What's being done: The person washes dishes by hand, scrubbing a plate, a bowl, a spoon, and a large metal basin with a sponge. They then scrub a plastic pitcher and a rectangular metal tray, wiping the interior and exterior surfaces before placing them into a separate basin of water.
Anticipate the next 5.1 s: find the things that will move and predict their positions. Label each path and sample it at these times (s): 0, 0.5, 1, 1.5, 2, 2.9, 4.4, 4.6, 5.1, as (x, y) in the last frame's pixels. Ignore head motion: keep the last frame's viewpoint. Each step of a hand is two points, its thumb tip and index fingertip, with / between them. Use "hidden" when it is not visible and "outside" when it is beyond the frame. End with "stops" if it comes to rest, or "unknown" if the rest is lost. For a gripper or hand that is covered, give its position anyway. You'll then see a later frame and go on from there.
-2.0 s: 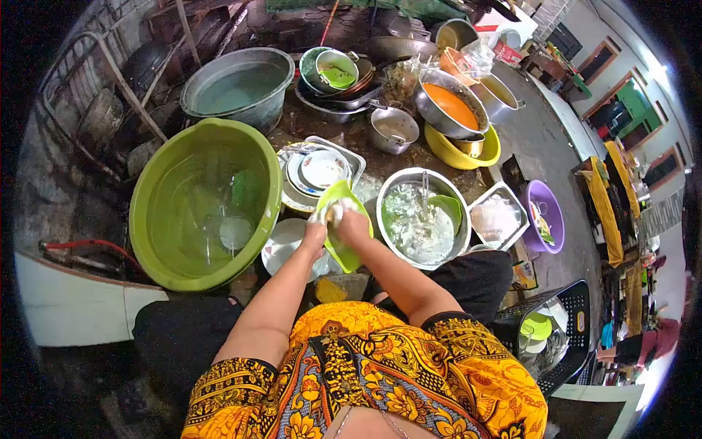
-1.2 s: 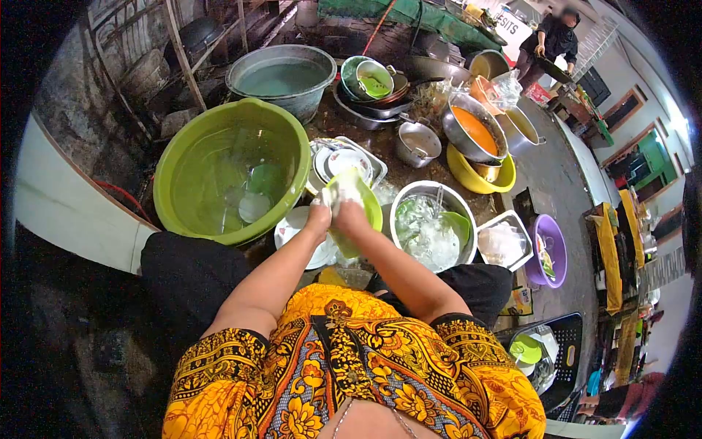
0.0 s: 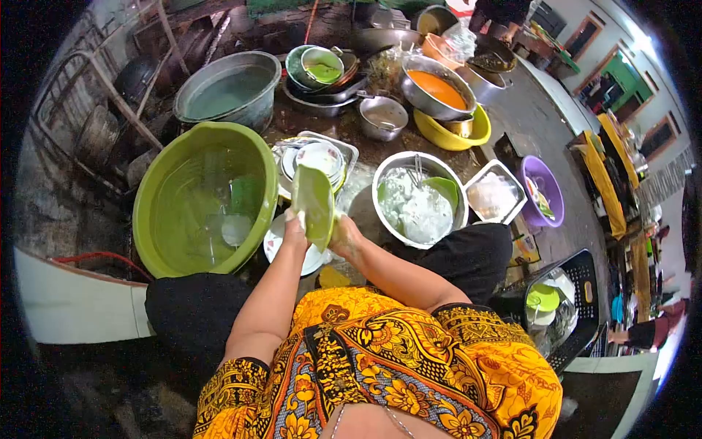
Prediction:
light green leaf-shaped dish: (315, 205) (302, 239) (296, 251) (302, 240) (297, 236) stops
large green leaf-pattern plate: (391, 194) (391, 194) (391, 194) (399, 190) (416, 201) (354, 192) (347, 196) (359, 194) (371, 205)
soapy yellow sponge: (337, 216) (399, 224) (397, 217) (399, 216) (409, 216) (381, 174) (365, 178) (395, 163) (358, 177)
left hand: (304, 199)/(312, 192) (290, 248)/(273, 241) (281, 256)/(268, 252) (298, 232)/(294, 222) (377, 217)/(383, 225) (326, 183)/(332, 185) (327, 175)/(340, 183) (322, 187)/(335, 191) (336, 187)/(343, 182)
right hand: (330, 209)/(316, 209) (405, 209)/(401, 211) (407, 216)/(401, 212) (405, 217)/(404, 218) (416, 214)/(419, 211) (372, 179)/(374, 165) (359, 185)/(362, 177) (383, 165)/(391, 163) (351, 185)/(353, 178)

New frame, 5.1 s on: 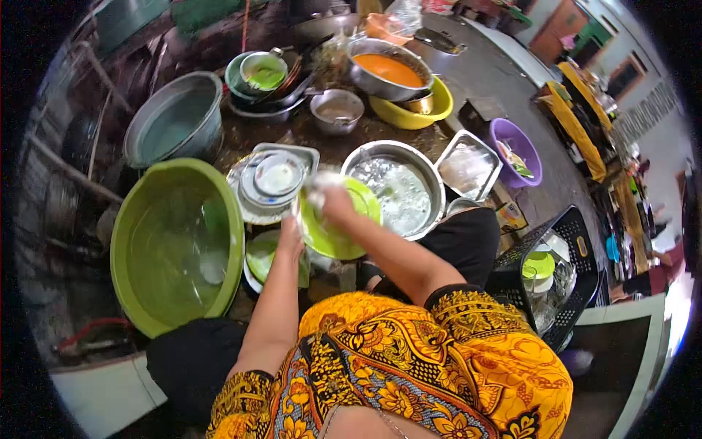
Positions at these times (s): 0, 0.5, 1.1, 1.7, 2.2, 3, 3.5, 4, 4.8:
large green leaf-pattern plate: (340, 217) (331, 213) (277, 264) stops
long metal serving spoon: (363, 168) (363, 168) (364, 162) (348, 185) (334, 194) (318, 242) (327, 231) (303, 231) (282, 252)
soapy yellow sponge: (320, 189) (320, 197) (357, 175) (347, 193) (321, 203) (332, 184) (342, 175) (345, 178) (337, 236)
left hand: (300, 204)/(306, 197) (301, 198)/(309, 197) (289, 280)/(287, 280) (278, 283)/(274, 274) (299, 208)/(318, 213) (328, 222)/(331, 230) (331, 230)/(333, 234) (309, 230)/(304, 233) (281, 261)/(275, 264)
right hand: (315, 199)/(316, 190) (318, 206)/(322, 187) (352, 171)/(359, 165) (347, 188)/(352, 184) (323, 216)/(318, 207) (328, 190)/(325, 177) (339, 179)/(342, 168) (348, 185)/(347, 180) (332, 236)/(335, 235)

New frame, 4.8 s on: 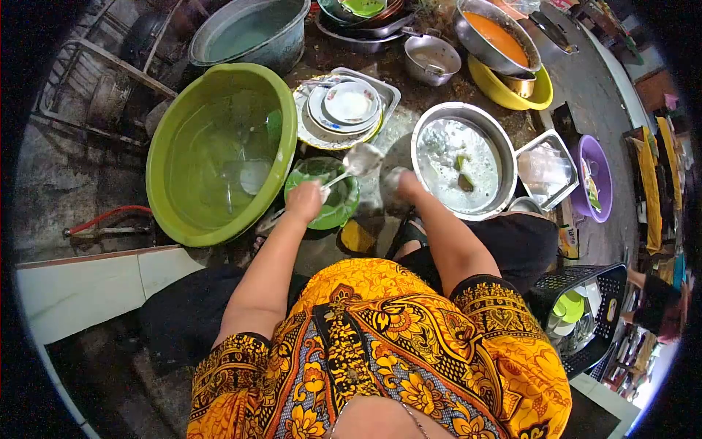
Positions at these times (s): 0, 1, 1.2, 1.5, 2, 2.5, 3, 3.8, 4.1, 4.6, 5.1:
long metal serving spoon: (329, 183) (319, 190) (332, 185) (342, 179) (349, 178) (365, 173) hidden hidden hidden hidden hidden
green scalloped bowl: hidden hidden hidden hidden (466, 161) (469, 157) (452, 144) (382, 150) (378, 141) (399, 119) (381, 126)
soapy yellow sponge: (393, 184) (431, 176) (496, 155) (529, 210) (517, 225) (517, 225) (517, 225) (514, 229) (526, 230) (509, 121) (366, 143)
flat yellow sponge: (356, 237) (450, 187) (513, 172) (528, 218) (517, 243) (517, 243) (517, 243) hidden hidden hidden hidden
left hand: (326, 191)/(317, 193) (320, 193)/(320, 185) (334, 189)/(337, 183) (338, 181)/(344, 176) (347, 187)/(355, 181) (373, 176)/(379, 170) (458, 152)/(443, 132) (367, 151)/(362, 135) (364, 138)/(359, 127) (367, 108)/(374, 108) (345, 118)/(355, 117)
right hand: (388, 183)/(391, 183) (432, 189)/(431, 186) (494, 163)/(487, 161) (534, 199)/(535, 200) (478, 183)/(478, 180) (478, 172)/(480, 169) (452, 171)/(455, 166) (509, 227)/(511, 226) (525, 226)/(524, 227) (508, 121)/(501, 104) (366, 145)/(366, 127)

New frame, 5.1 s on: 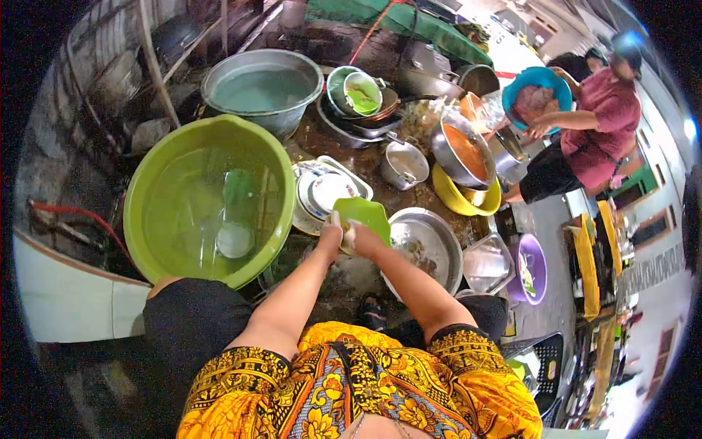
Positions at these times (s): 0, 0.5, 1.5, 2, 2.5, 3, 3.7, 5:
green scalloped bowl: (363, 223) (363, 233) (353, 238) (358, 239) (348, 238) (344, 231) (348, 232) (308, 255)
soapy yellow sponge: (350, 236) (353, 246) (365, 244) (339, 252) (390, 217) (356, 231) (376, 232) (477, 313)
left hand: (338, 211)/(343, 210) (342, 223)/(344, 221) (335, 226)/(337, 233) (333, 227)/(345, 238) (330, 229)/(340, 227) (342, 217)/(354, 220) (327, 207)/(343, 207) (317, 276)/(316, 268)
right hand: (350, 237)/(351, 222) (351, 255)/(350, 236) (353, 254)/(352, 238) (338, 272)/(345, 259) (379, 215)/(377, 212) (343, 241)/(354, 223) (366, 237)/(374, 227) (480, 304)/(481, 311)

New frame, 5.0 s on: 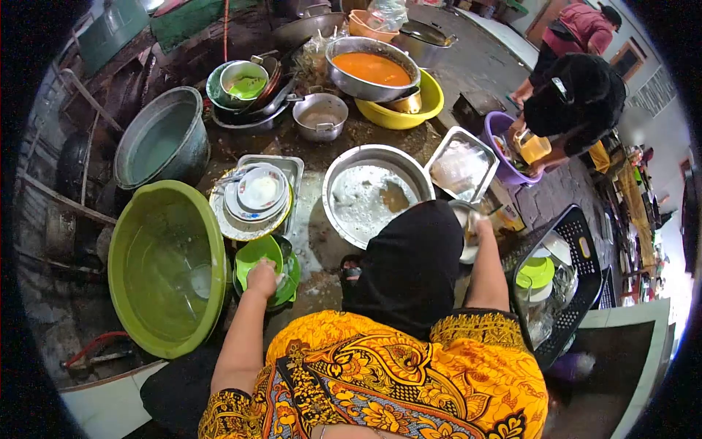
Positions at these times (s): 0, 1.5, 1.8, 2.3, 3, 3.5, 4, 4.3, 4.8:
soapy yellow sponge: (472, 223) (462, 246) stops
green leaf scrap: hidden hidden (354, 210) (360, 205) (363, 180) (368, 180) (325, 32) hidden hidden
left hand: (278, 275)/(274, 268) (228, 254)/(214, 226) (228, 253)/(214, 224) (227, 253)/(215, 225) (228, 252)/(215, 222) stops
right hand: (469, 213)/(475, 219) (342, 220)/(350, 223) (355, 230)/(355, 225) (367, 209)/(367, 205) (372, 180)/(370, 174) (374, 182)/(372, 181) (361, 31)/(370, 21) (385, 184)/(386, 179) (362, 206)/(373, 202)

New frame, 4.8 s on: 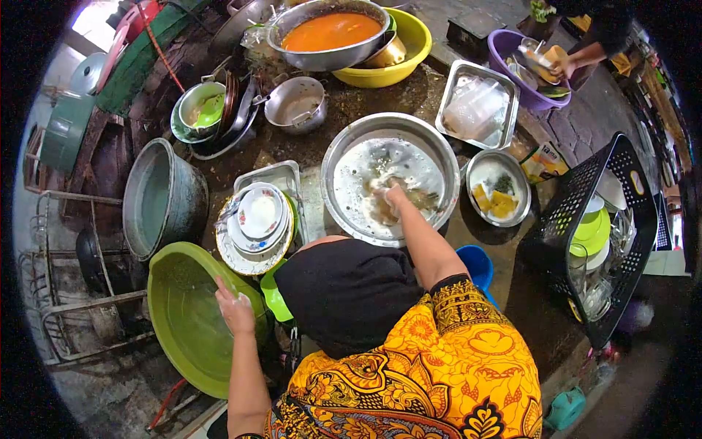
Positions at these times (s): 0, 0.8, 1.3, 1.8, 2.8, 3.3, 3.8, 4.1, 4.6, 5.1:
small round green plate: hidden (375, 178) (385, 173) (388, 195) (277, 244) (252, 240) (274, 245) (304, 236) (276, 235) (272, 248)
soapy yellow sponge: (501, 204) (501, 204) (501, 204) (501, 204) (452, 130) (246, 277) (276, 277) (268, 254) (271, 279) (276, 262)
left hand: (241, 297)/(216, 277) (241, 296)/(216, 275) (271, 260)/(255, 240) (368, 201)/(374, 186) (257, 256)/(268, 247) (239, 253)/(252, 244) (270, 257)/(277, 252) (283, 251)/(288, 243) (259, 247)/(271, 242) (247, 254)/(265, 247)
right hand: (374, 191)/(387, 181) (381, 186)/(386, 182) (384, 180)/(393, 174) (415, 193)/(409, 185) (458, 138)/(452, 118) (266, 279)/(241, 264) (287, 272)/(270, 261) (283, 258)/(261, 245) (290, 279)/(268, 269) (292, 266)/(273, 255)

